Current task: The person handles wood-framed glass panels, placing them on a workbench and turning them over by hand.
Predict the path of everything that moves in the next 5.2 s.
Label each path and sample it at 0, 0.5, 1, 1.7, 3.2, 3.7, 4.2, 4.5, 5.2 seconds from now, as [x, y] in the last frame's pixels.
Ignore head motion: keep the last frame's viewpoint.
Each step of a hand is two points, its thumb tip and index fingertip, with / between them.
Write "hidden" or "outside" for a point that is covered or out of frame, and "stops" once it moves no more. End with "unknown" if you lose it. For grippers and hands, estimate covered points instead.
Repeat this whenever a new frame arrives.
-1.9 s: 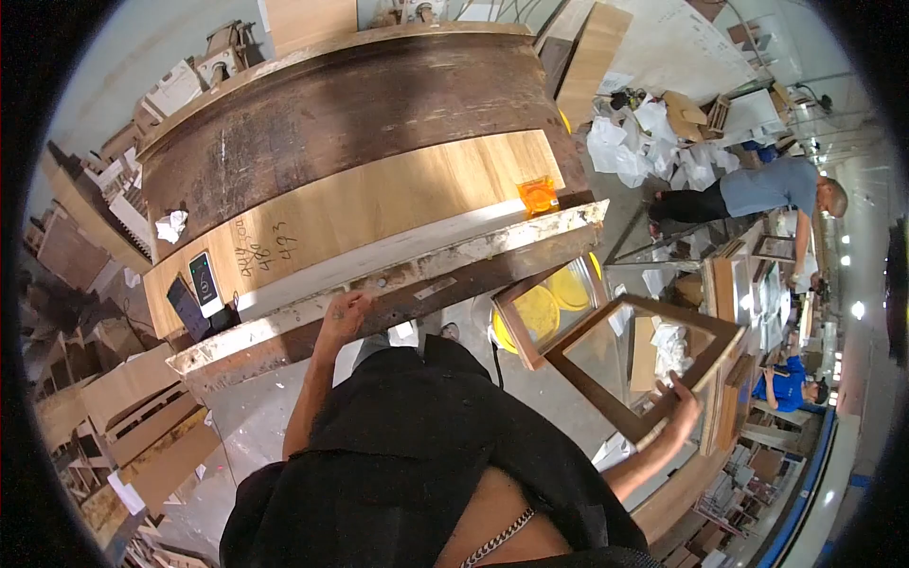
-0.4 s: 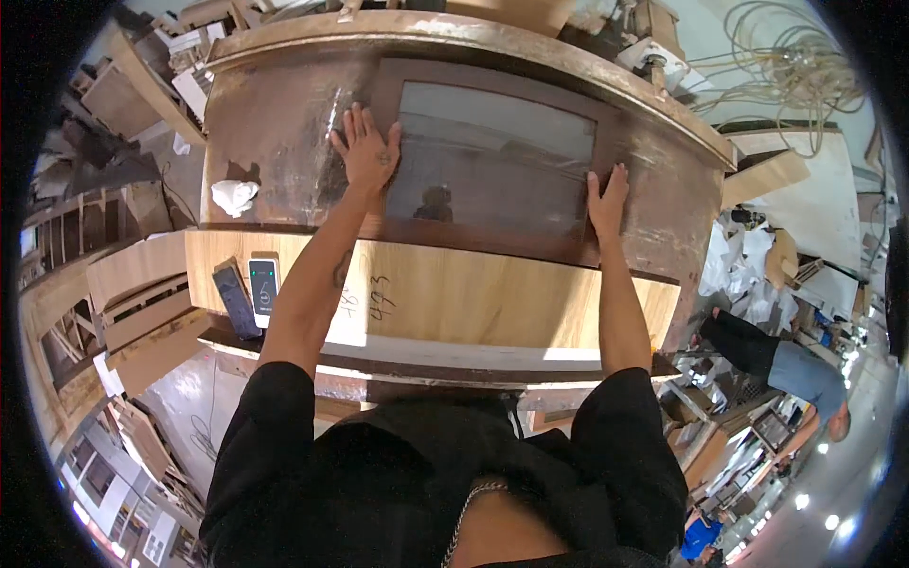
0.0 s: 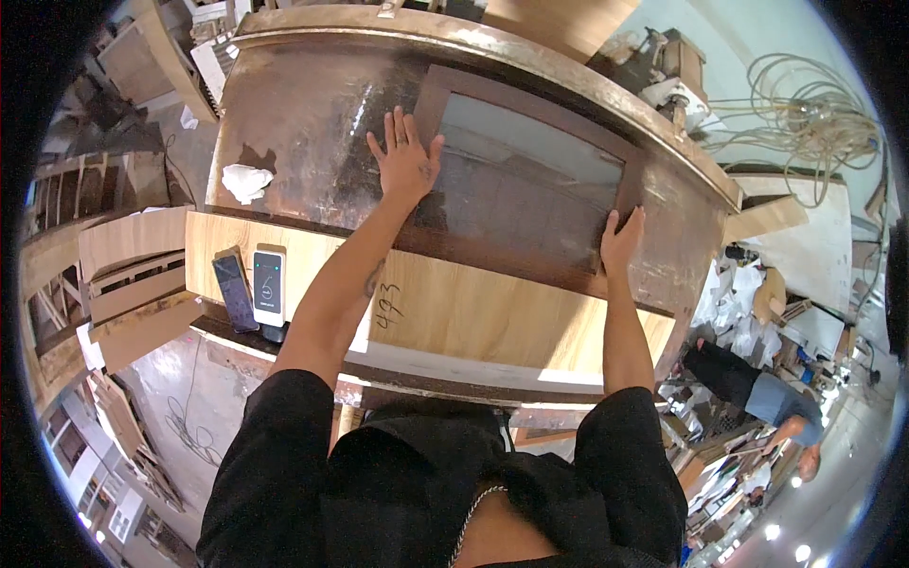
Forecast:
wood-framed glass panel: [523, 179] [541, 182] [545, 188] [535, 182] [543, 193] [544, 195] [534, 183] [529, 193] outside
left hand: [440, 140]/[405, 114] [433, 138]/[398, 113] [430, 137]/[395, 113] [436, 137]/[399, 113] [435, 137]/[398, 111] [435, 138]/[399, 111] [433, 139]/[398, 115] [420, 111]/[400, 110] outside
right hand: [614, 212]/[639, 206] [611, 212]/[632, 198] [611, 211]/[631, 197] [613, 212]/[634, 199] [609, 211]/[637, 206] [610, 210]/[637, 205] [608, 210]/[633, 201] [648, 209]/[640, 201] [578, 372]/[546, 338]

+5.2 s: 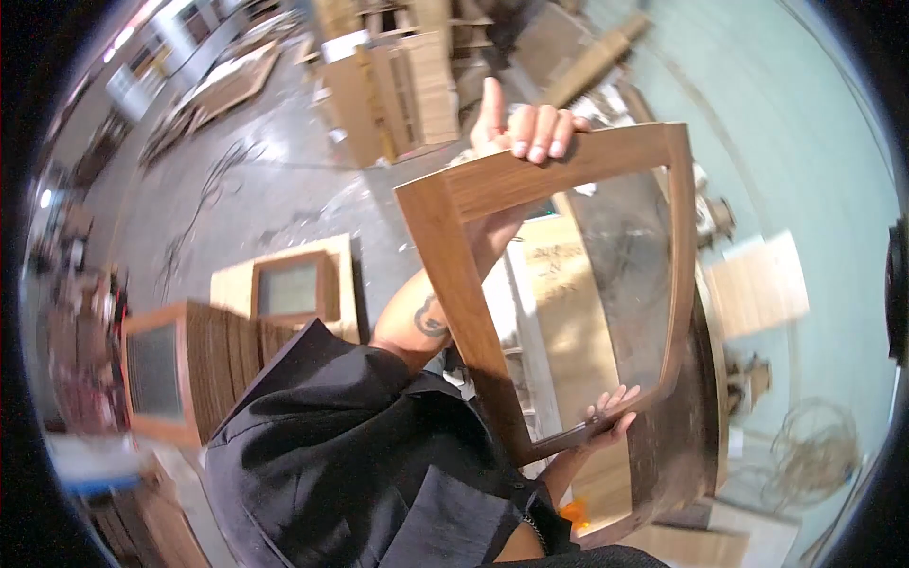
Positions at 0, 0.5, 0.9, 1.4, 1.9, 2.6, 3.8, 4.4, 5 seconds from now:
wood-framed glass panel: [582, 291] [273, 234] [235, 198] [240, 225] [280, 261] [291, 287] [295, 287] hidden hidden
left hand: [502, 90]/[520, 160] [219, 160]/[242, 187] [245, 242]/[258, 210] [267, 263]/[268, 258] [316, 300]/[325, 311] [338, 329]/[335, 347] [431, 360]/[437, 358] [575, 474]/[598, 478] [568, 471]/[587, 470]
right hand: [641, 419]/[640, 390] [549, 306]/[549, 262] [372, 177]/[380, 152] [336, 151]/[328, 169] [326, 235]/[340, 230] [332, 265]/[332, 260] [355, 291]/[358, 285] [381, 419]/[380, 410] [432, 481]/[428, 475]

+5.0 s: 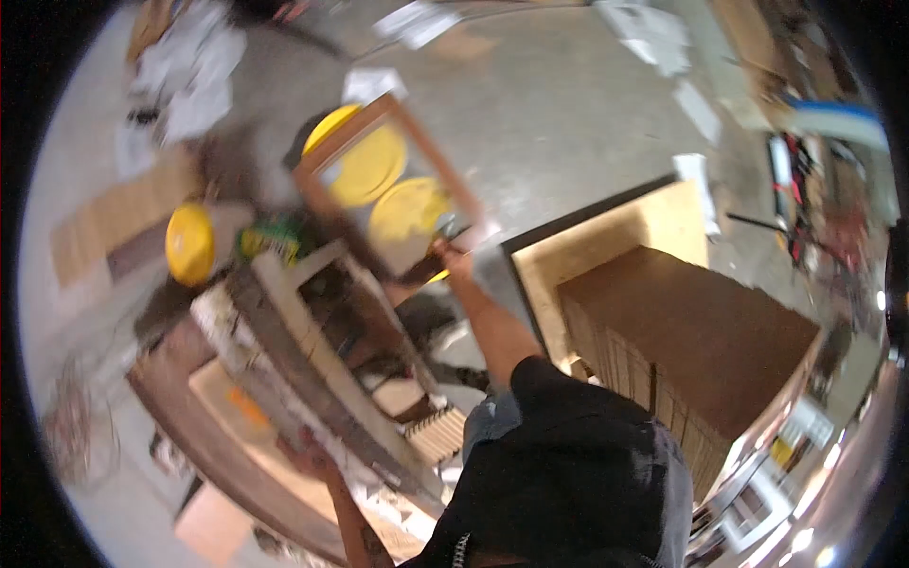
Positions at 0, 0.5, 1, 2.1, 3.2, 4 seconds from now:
wood-framed glass panel: [388, 192] [371, 207] [354, 211] [315, 555] [293, 510] [291, 503]
left hand: [304, 425]/[284, 422] [314, 429]/[287, 436] [313, 415]/[285, 427] [349, 548]/[355, 537] [328, 523]/[333, 529] [327, 523]/[334, 528]
right hand: [440, 243]/[448, 241] [459, 243]/[460, 250] [413, 158]/[415, 157] [255, 526]/[247, 493] [238, 457]/[223, 449] [235, 452]/[216, 440]

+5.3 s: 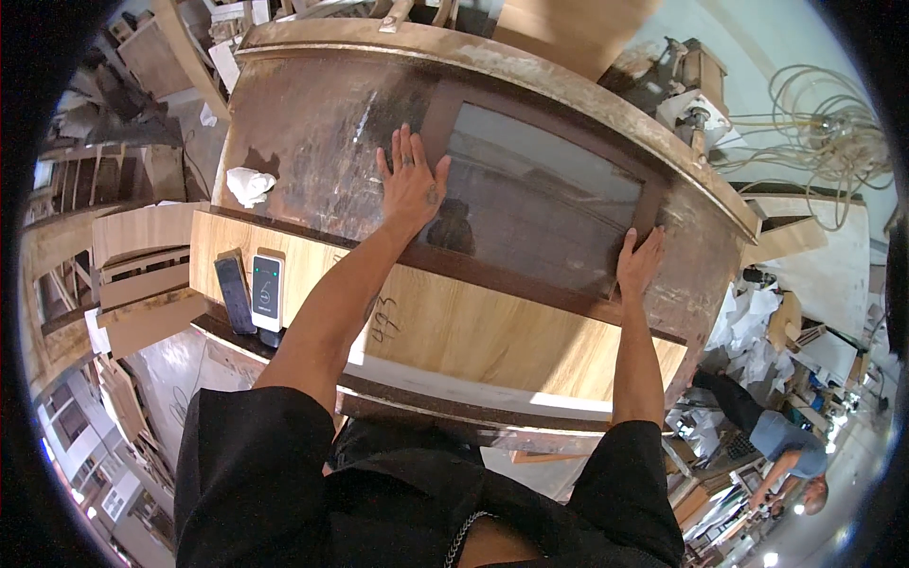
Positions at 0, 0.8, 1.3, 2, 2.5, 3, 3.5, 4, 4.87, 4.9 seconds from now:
wood-framed glass panel: [537, 202] [544, 201] [557, 196] [481, 556] [412, 561] [379, 547] [266, 529] [246, 538] [252, 484] [251, 479]
left hand: [445, 161]/[412, 134] [444, 160]/[413, 132] [417, 156]/[407, 123] outside outside outside outside outside [238, 523]/[241, 519] [237, 516]/[241, 513]
right hand: [633, 230]/[659, 227] [634, 231]/[658, 227] [676, 249]/[684, 235] [719, 441]/[743, 402] [678, 407]/[696, 370] [468, 333]/[440, 324] [106, 256]/[108, 242] [56, 334]/[42, 343] [231, 403]/[237, 385] [233, 403]/[238, 385]

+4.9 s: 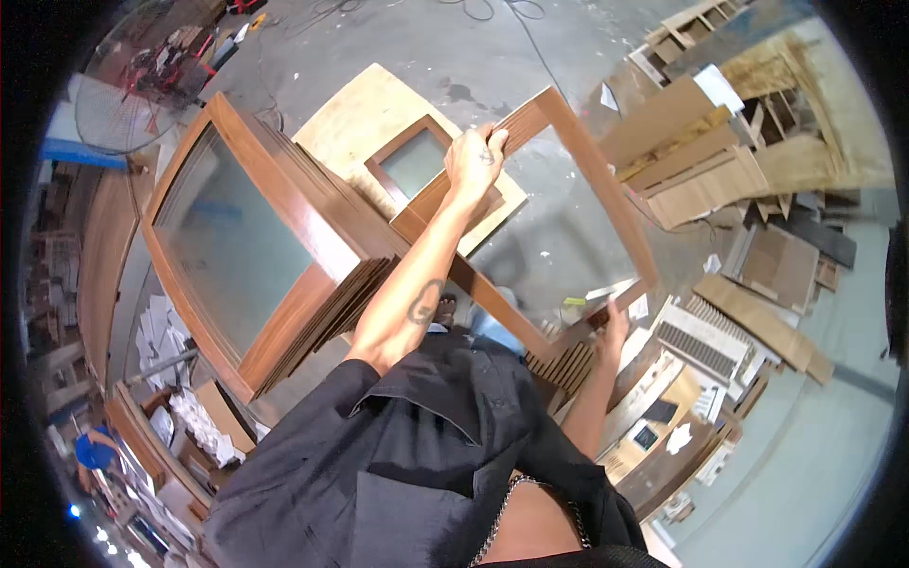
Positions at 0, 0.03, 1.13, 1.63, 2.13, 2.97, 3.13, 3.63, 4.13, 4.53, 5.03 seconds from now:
wood-framed glass panel: [533, 227] [534, 226] [437, 172] stops
wood-framed glass panel: hidden hidden hidden hidden hidden [353, 464] [353, 464] [353, 464] [362, 462] [348, 466] [334, 486]
left hand: [507, 139]/[498, 136] [508, 134]/[497, 134] [411, 142]/[397, 134] [404, 148]/[392, 140] [442, 209]/[433, 209] [470, 421]/[471, 418] [466, 467]/[466, 464] [441, 537]/[451, 552] [435, 526]/[451, 549] [435, 527]/[449, 551] [430, 537]/[446, 550]
right hand: [614, 301]/[610, 300] [611, 298]/[607, 297] [470, 222]/[477, 228] [465, 229]/[471, 233] [486, 258]/[491, 260] [437, 250]/[439, 243] [429, 268]/[429, 261] [374, 395]/[374, 388] [373, 414]/[375, 404] [366, 422]/[373, 413] [305, 454]/[311, 455]

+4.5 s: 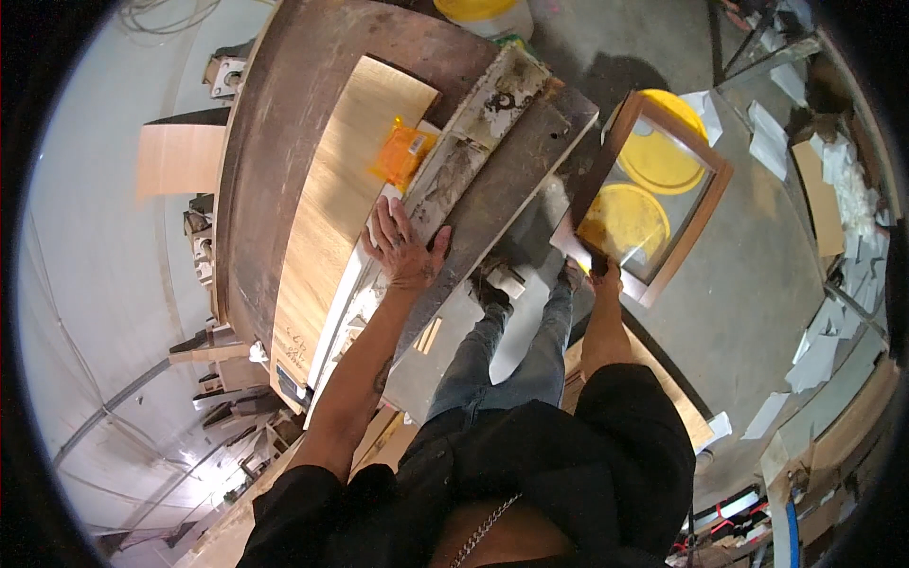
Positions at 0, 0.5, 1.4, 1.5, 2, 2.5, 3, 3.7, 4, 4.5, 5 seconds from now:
wood-framed glass panel: [646, 196] [666, 226] [298, 235] [285, 215] [278, 212] [288, 214] [281, 221] [282, 221] [285, 218] stops
left hand: [448, 227]/[395, 198] [444, 238]/[402, 199] [244, 291]/[271, 271] [242, 286]/[264, 273] [254, 276]/[259, 279] [258, 262]/[253, 271] stops
right hand: [613, 256]/[602, 267] [696, 301]/[690, 289] [82, 394]/[99, 330] [136, 242]/[164, 208] [263, 139]/[277, 117] [285, 147]/[290, 116] [274, 157]/[272, 125] [272, 159]/[265, 137] [276, 154]/[269, 132] stops

